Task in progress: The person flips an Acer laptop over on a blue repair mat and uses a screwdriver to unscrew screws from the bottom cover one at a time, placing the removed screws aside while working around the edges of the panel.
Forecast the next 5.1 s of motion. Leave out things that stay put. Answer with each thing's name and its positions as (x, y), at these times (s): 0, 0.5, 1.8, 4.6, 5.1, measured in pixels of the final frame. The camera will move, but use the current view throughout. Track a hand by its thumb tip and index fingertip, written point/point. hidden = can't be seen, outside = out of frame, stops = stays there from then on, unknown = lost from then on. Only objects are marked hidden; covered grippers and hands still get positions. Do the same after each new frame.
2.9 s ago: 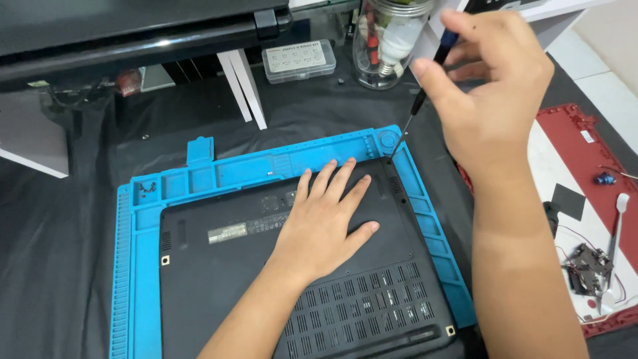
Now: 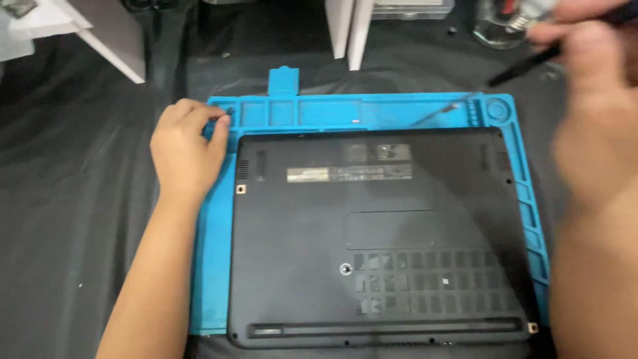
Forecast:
screwdriver with blue and black handle: (510, 73) (476, 87) (427, 60) (438, 88) (437, 84)
left hand: (226, 118)/(221, 117) (223, 121)/(220, 120) (229, 121)/(226, 122) outside (442, 274)/(436, 244)
right hand: (610, 65)/(626, 24) (532, 75)/(557, 21) (456, 13)/outside (460, 63)/(492, 15) (456, 61)/(470, 8)

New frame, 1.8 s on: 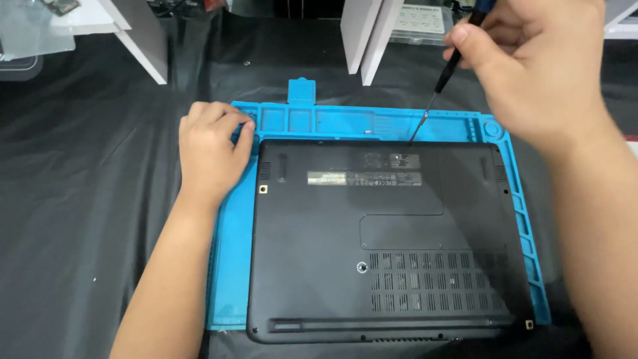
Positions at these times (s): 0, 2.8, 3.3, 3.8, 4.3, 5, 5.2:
screwdriver with blue and black handle: (446, 77) (456, 101) (457, 97) (449, 100) (457, 88) (457, 97) (460, 91)
left hand: (249, 124)/(246, 125) outside (454, 272)/(447, 245) (423, 182)/(423, 156) (448, 94)/(457, 57) (450, 106)/(445, 91) (451, 107)/(451, 87)
right hand: (474, 38)/(469, 26) (476, 80)/(508, 41) (474, 78)/(491, 34) (444, 79)/(489, 30) (458, 80)/(507, 36) (481, 68)/(503, 43) (490, 79)/(502, 44)

